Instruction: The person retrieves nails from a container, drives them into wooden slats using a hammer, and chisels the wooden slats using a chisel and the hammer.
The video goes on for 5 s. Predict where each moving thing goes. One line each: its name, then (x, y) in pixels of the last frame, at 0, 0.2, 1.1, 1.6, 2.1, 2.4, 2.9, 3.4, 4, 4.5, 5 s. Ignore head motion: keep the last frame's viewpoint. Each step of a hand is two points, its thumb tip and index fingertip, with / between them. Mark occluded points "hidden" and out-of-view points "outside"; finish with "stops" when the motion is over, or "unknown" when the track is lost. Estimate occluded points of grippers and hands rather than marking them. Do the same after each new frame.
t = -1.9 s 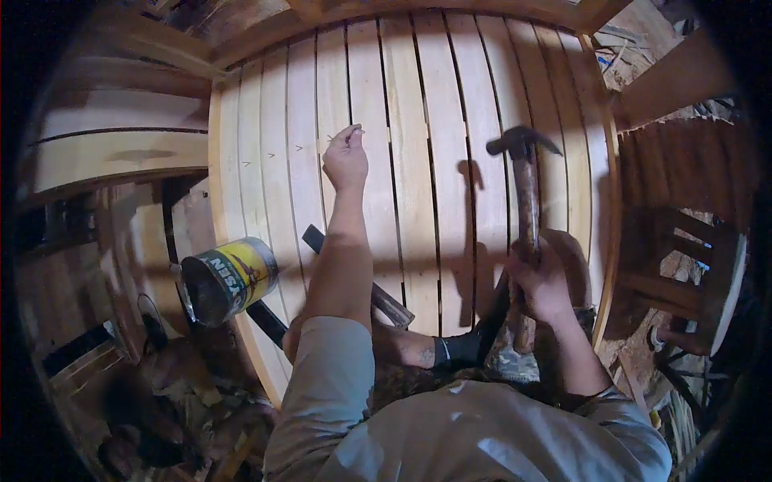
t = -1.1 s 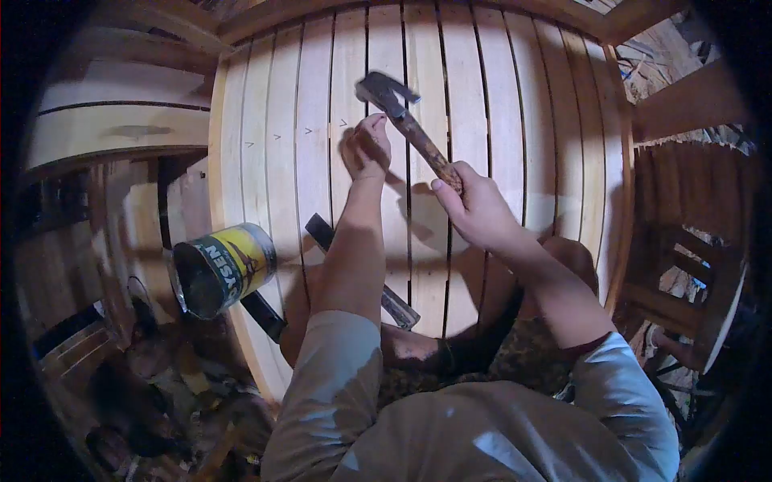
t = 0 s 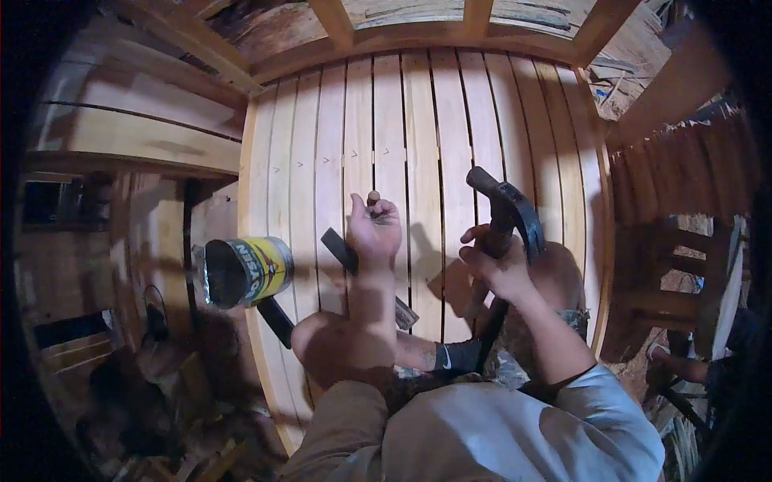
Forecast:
claw hammer with wooden handle: (501, 229) (487, 241) (501, 236) (504, 217) (502, 181) (474, 184) (448, 154) (445, 160) (455, 173) (423, 334) (323, 393)
small metal nail: hidden hidden (452, 232) (470, 229) (415, 150) (417, 151) (420, 150) stops
left hand: (351, 193)/(370, 196) (364, 220)/(384, 219) (460, 236)/(460, 236) (468, 217)/(466, 214) (416, 147)/(416, 145) (416, 147)/(414, 146) (417, 148)/(417, 145) (418, 149)/(416, 149) (393, 175)/(390, 183) (376, 299)/(383, 328) (319, 293)/(320, 314)
right hand: (464, 253)/(468, 244) (449, 267)/(454, 246) (476, 237)/(473, 244) (483, 218)/(485, 224) (494, 224)/(498, 219) (482, 229)/(484, 223) (457, 191)/(462, 193) (450, 189)/(457, 195) (454, 211)/(463, 215) (398, 362)/(404, 343) (299, 392)/(317, 389)

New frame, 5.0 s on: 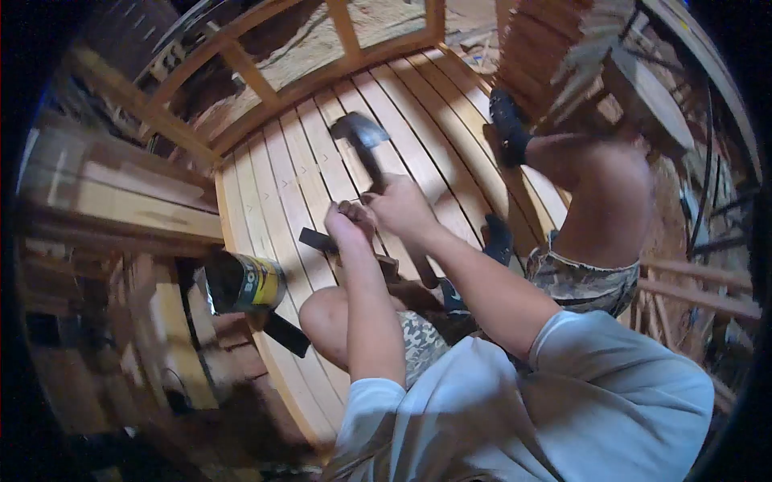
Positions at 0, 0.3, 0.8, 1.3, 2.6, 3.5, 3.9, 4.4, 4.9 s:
claw hammer with wooden handle: (376, 175) (426, 147) (407, 153) (412, 132) (375, 125) (417, 141) (442, 145) (434, 156) (441, 143)
left hand: (325, 193)/(336, 197) (400, 176)/(397, 185) (404, 170)/(399, 168) (341, 137)/(339, 138) (347, 139)/(343, 140) (369, 157)/(371, 164) (409, 161)/(410, 152) (406, 173)/(410, 167) (440, 160)/(431, 158)
right hand: (364, 198)/(372, 197) (421, 162)/(422, 165) (405, 166)/(412, 170) (416, 151)/(415, 150) (386, 134)/(392, 139) (415, 153)/(418, 156) (433, 160)/(438, 160) (429, 170)/(432, 169) (440, 155)/(441, 149)

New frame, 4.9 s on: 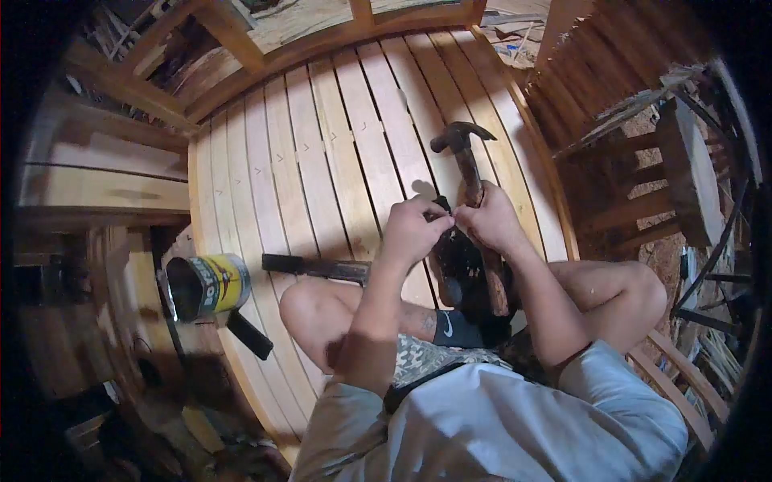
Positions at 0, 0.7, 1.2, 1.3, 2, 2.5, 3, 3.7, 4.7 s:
claw hammer with wooden handle: (473, 188) (478, 140) (437, 125) (429, 116) (420, 115) (426, 110) (498, 144) (503, 182) (510, 124)
small metal nail: (451, 216) (391, 115) stops
left hand: (452, 223)/(444, 211) (388, 115)/(387, 114) (391, 115)/(392, 112) (392, 117)/(392, 115) (392, 121)/(387, 119) (406, 140)/(391, 150) (387, 149)/(393, 152) (462, 193)/(456, 206) (415, 116)/(414, 117)
right hand: (460, 213)/(471, 197) (478, 175)/(479, 172) (442, 156)/(447, 157) (438, 143)/(441, 149) (431, 138)/(438, 141) (431, 137)/(434, 145) (476, 165)/(478, 164) (471, 205)/(478, 206) (504, 139)/(498, 141)

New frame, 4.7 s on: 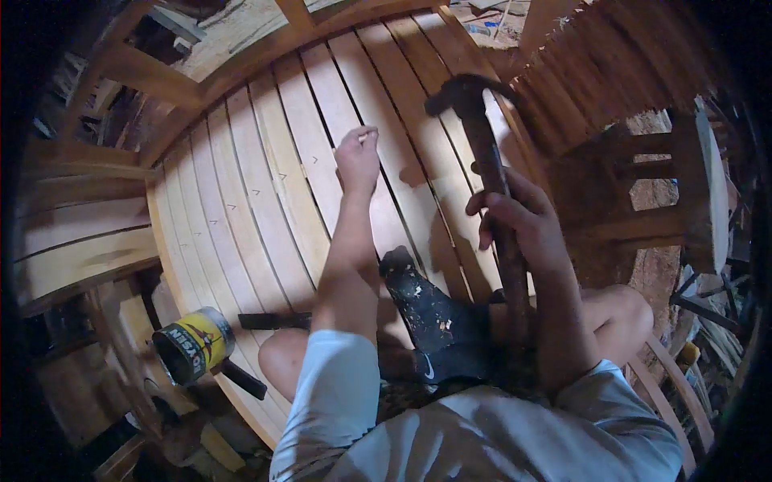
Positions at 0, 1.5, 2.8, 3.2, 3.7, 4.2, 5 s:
claw hammer with wooden handle: (492, 175) (421, 138) (490, 264) (517, 248) (488, 197) (475, 169) (469, 113)
left hand: (374, 139)/(372, 138) (399, 160)/(378, 161) (430, 284)/(439, 291) (393, 264)/(394, 266) (457, 224)/(462, 217) (417, 112)/(417, 107) (416, 117)/(422, 111)
right hand: (482, 205)/(474, 198) (423, 182)/(433, 179) (455, 296)/(457, 300) (481, 278)/(479, 285) (479, 231)/(477, 233) (462, 190)/(464, 193) (464, 145)/(463, 154)

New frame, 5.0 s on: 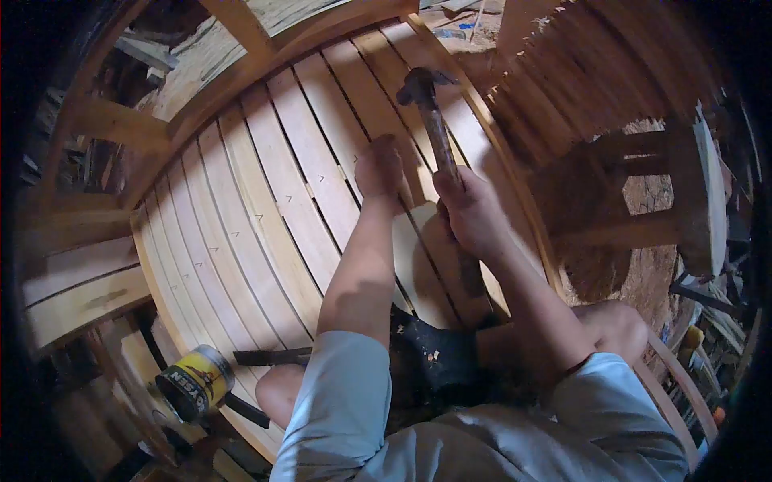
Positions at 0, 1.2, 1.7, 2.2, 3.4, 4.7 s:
claw hammer with wooden handle: (439, 145) (474, 190) (475, 285) (511, 310) (475, 203) (467, 139)
left hand: (388, 145)/(394, 137) (392, 167)/(386, 173) (420, 273)/(439, 255) (387, 250)/(400, 248) (395, 136)/(390, 130) (430, 128)/(429, 123)
right hand: (436, 183)/(436, 191) (449, 262)/(442, 249) (449, 324)/(454, 309) (481, 338)/(480, 325) (459, 217)/(463, 218) (465, 155)/(465, 172)

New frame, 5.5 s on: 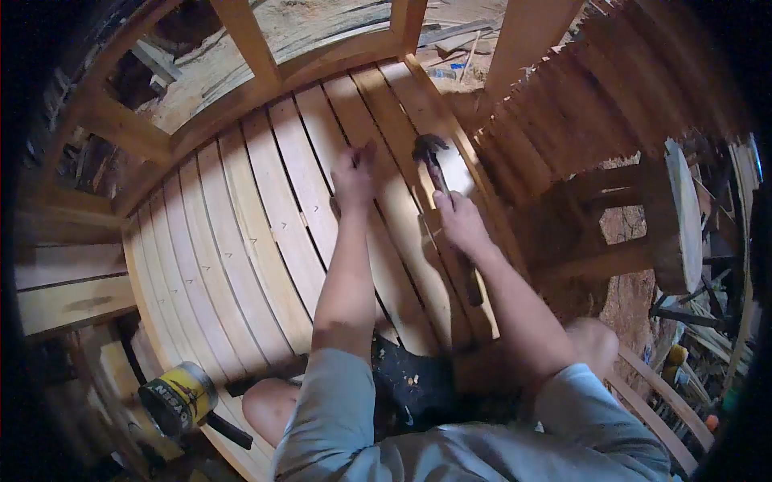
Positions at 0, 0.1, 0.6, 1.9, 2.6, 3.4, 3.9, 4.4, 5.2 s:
claw hammer with wooden handle: (439, 183) (451, 188) (454, 234) (474, 264) (474, 264) (474, 264) (474, 264) (474, 264) (477, 250)
wide chisel with wooden handle: (251, 384) (251, 384) (251, 384) (291, 367) (290, 364) (281, 341) (278, 337) (286, 353) (345, 324)
left hand: (369, 149)/(370, 150) (385, 196)/(380, 203) (254, 292)/(262, 296) (269, 355)/(262, 361) (283, 352)/(284, 358) (320, 331)/(315, 331) (311, 323)/(306, 314) (307, 332)/(302, 332) (350, 350)/(326, 346)
right hand: (440, 195)/(447, 203) (443, 197)/(445, 204) (449, 228)/(449, 232) (577, 352)/(581, 343) (567, 330)/(572, 325) (506, 379)/(519, 357) (396, 372)/(399, 362) (495, 331)/(500, 322) (481, 292)/(481, 279)

